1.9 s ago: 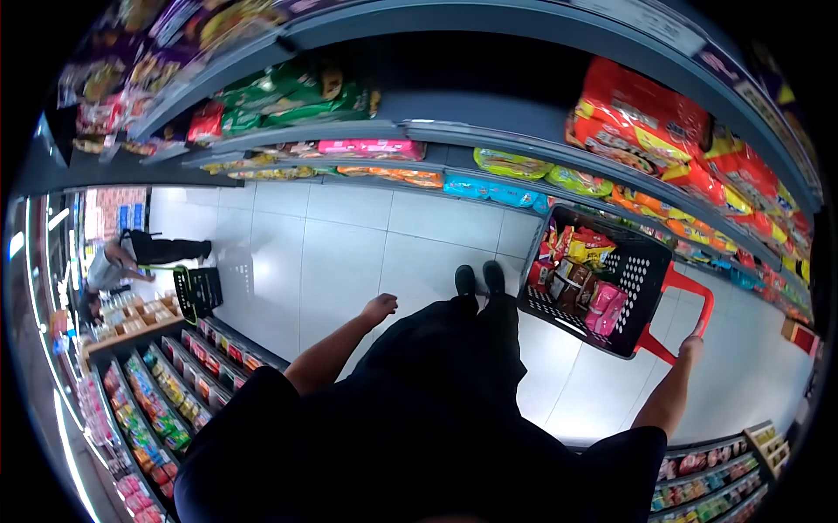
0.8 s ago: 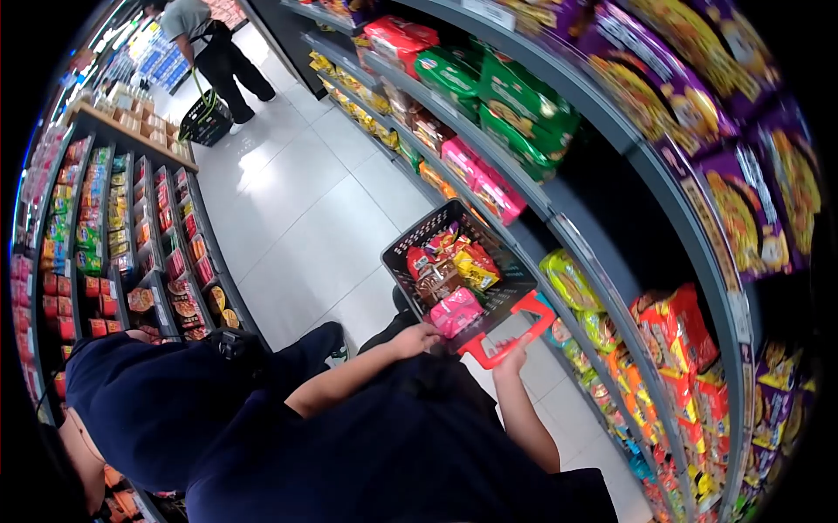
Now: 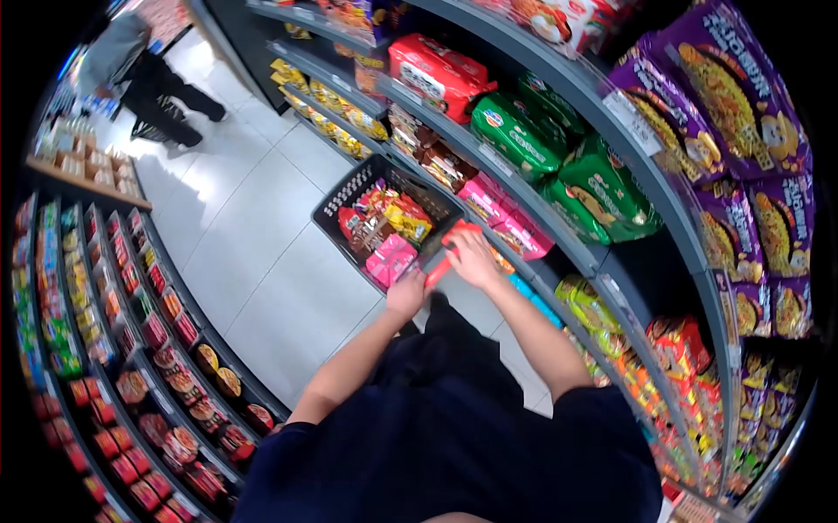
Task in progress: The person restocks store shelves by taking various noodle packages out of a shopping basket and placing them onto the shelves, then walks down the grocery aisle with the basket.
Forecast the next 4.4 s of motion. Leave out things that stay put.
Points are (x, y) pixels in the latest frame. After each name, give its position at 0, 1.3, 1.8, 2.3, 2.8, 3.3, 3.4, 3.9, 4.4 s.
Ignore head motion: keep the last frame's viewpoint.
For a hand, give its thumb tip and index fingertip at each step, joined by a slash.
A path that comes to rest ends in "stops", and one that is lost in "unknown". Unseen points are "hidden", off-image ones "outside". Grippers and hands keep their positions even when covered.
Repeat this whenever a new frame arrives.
black shopping basket with red handle: (386, 225) (320, 154) (332, 150) (362, 120) (408, 170) stops
pink noodle multipack: (390, 259) (390, 259) (341, 208) (305, 156) (325, 245) (483, 202) (486, 193) (490, 191) (366, 260)
left hand: (434, 289)/(423, 275) (307, 194)/(309, 198) (349, 200)/(357, 194) (288, 154)/(291, 151) (300, 234)/(299, 237) (467, 186)/(467, 184) (473, 172)/(474, 175) (477, 164)/(479, 164) (351, 227)/(359, 244)
right hand: (448, 254)/(451, 240) (357, 166)/(359, 169) (358, 166)/(357, 164) (340, 141)/(340, 135) (350, 255)/(350, 252) (523, 221)/(525, 211) (539, 215)/(543, 206) (523, 203)/(518, 202) (335, 289)/(355, 274)

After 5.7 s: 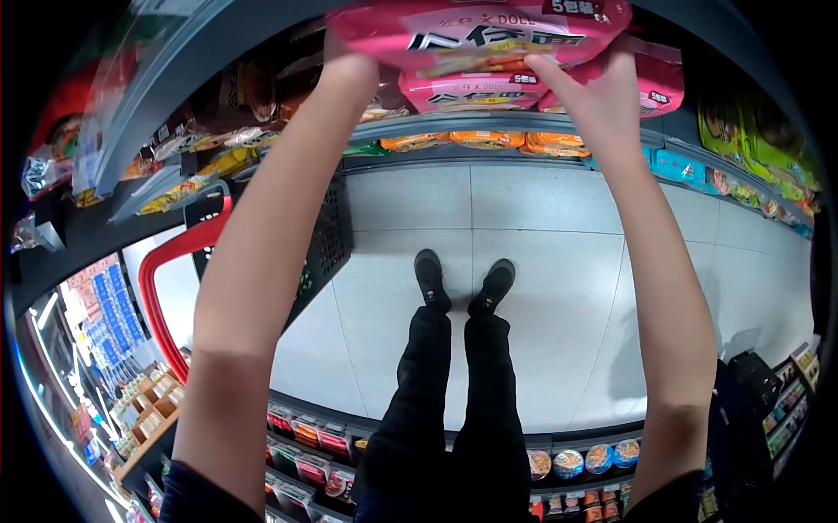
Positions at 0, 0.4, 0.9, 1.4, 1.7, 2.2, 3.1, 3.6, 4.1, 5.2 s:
black shopping basket with red handle: (308, 248) (308, 248) (308, 248) (195, 279) (225, 267) (259, 256) stops
pink noodle multipack: (478, 33) (496, 34) (485, 44) stops
brown noodle multipack: (227, 269) (227, 269) (227, 269) (227, 269) (245, 257) (162, 339) (376, 318) (342, 307) (258, 138) (262, 100)
left hand: (352, 1)/outside (373, 31)/(386, 19) (434, 368)/(440, 349) (207, 310)/(211, 309) (263, 263)/(259, 260) (168, 370)/(170, 362) (363, 373)/(362, 361) (254, 309)/(252, 294) (170, 194)/(201, 150) (350, 378)/(355, 367)
right hand: (526, 62)/(575, 28) (515, 73)/(552, 50) (421, 190)/(459, 142) (170, 373)/(167, 371) (175, 375)/(171, 372) (205, 381)/(189, 365) (383, 362)/(393, 300) (414, 304)/(433, 263) (310, 140)/(352, 104) (194, 267)/(188, 218)

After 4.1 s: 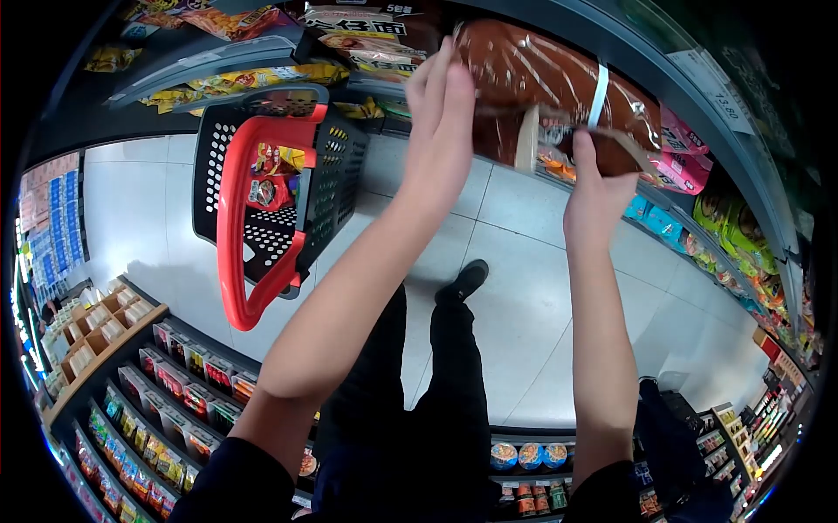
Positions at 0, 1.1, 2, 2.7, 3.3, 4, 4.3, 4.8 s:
black shopping basket with red handle: (278, 183) (278, 183) (270, 176) (260, 136) (233, 179) stops
brown noodle multipack: (553, 102) (520, 67) stops
green noodle multipack: (297, 199) (297, 199) (300, 189) (66, 312) hidden hidden hidden hidden
left hand: (455, 74)/(441, 50) (376, 335)/(385, 323) (317, 196)/(311, 192) (70, 319)/(72, 309) unknown
right hand: (580, 132)/(603, 127) (425, 164)/(455, 111) (188, 201)/(214, 200) (172, 200)/(184, 195) unknown

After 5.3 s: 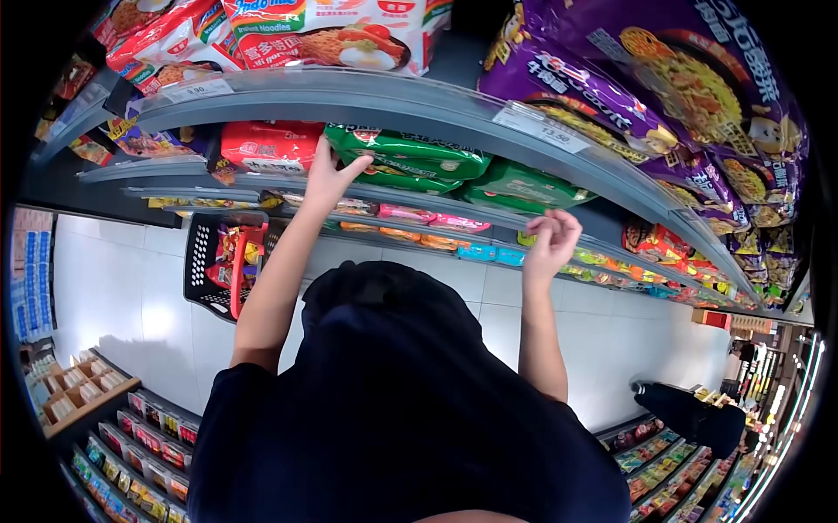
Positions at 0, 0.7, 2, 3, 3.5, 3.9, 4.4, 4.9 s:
green noodle multipack: (406, 149) (410, 148) (405, 155) (384, 138) (395, 141) (402, 131) (393, 131) (404, 146)
left hand: (370, 158)/(347, 130) (364, 153)/(352, 135) (371, 51)/(369, 47) (353, 182)/(337, 155) (380, 174)/(349, 154) (375, 161)/(349, 152) (376, 168)/(341, 152) (383, 173)/(352, 145)
right hand: (545, 220)/(554, 210) (463, 215)/(459, 190) (420, 117)/(431, 87) (551, 219)/(580, 209) (473, 222)/(475, 201) (433, 218)/(452, 185) (440, 219)/(458, 187) (456, 210)/(465, 182)

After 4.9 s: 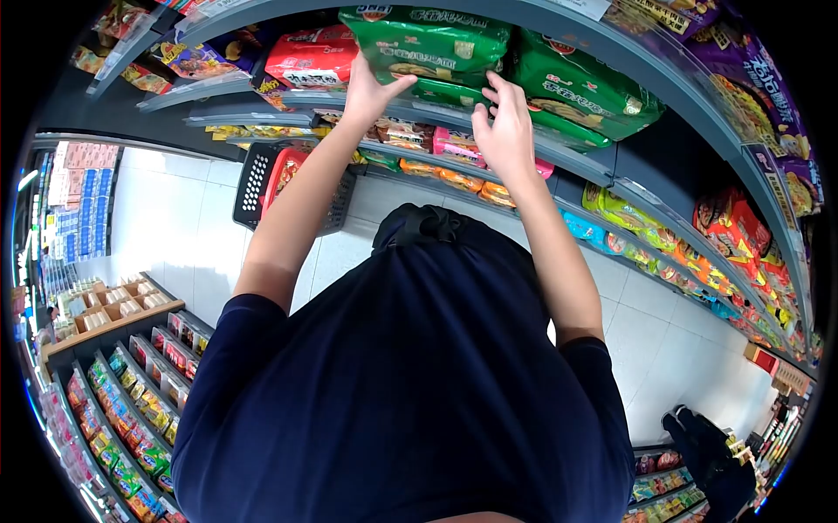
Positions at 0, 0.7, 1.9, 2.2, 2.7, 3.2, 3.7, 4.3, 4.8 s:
green noodle multipack: (427, 43) (440, 31) (408, 27) (389, 32) (387, 30) (415, 25) (397, 21) (393, 17) (386, 33)
green noodle multipack: (445, 93) (445, 93) (429, 81) (424, 82) (430, 79) (433, 74) (435, 72) (416, 68) (416, 79)
left hand: (411, 76)/(381, 49) (411, 46)/(386, 42) (418, 89)/(403, 55) (420, 91)/(374, 66) (414, 73)/(390, 60) (416, 71)/(397, 54) (423, 78)/(403, 59) (411, 79)/(383, 51) (404, 81)/(369, 64)
right hand: (482, 107)/(492, 77) (462, 104)/(485, 67) (434, 26)/outside (415, 28)/outside (416, 16)/outside (437, 40)/outside (430, 30)/outside (417, 18)/outside (422, 31)/outside

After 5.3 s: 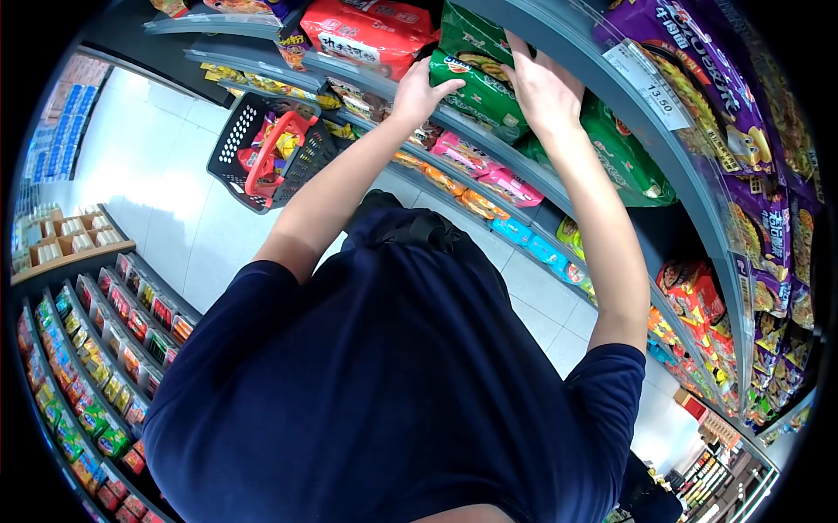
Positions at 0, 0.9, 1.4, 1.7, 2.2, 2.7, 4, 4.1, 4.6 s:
green noodle multipack: (477, 42) (480, 44) (483, 44) (497, 49) (522, 66) (503, 56) (507, 68) (505, 68) (498, 69)
left hand: (463, 84)/(441, 60) (466, 82)/(438, 54) (465, 81)/(441, 54) (446, 60)/(427, 44) (474, 36)/(452, 10) (453, 23)/(443, 11) (471, 40)/(448, 23) (470, 40)/(448, 19) (430, 60)/(406, 34)
right hand: (505, 57)/(508, 19) (519, 60)/(526, 25) (519, 67)/(525, 24) (534, 108)/(535, 72) (528, 151)/(546, 124) (510, 121)/(555, 99) (516, 169)/(550, 143) (526, 181)/(560, 157) (544, 218)/(570, 202)

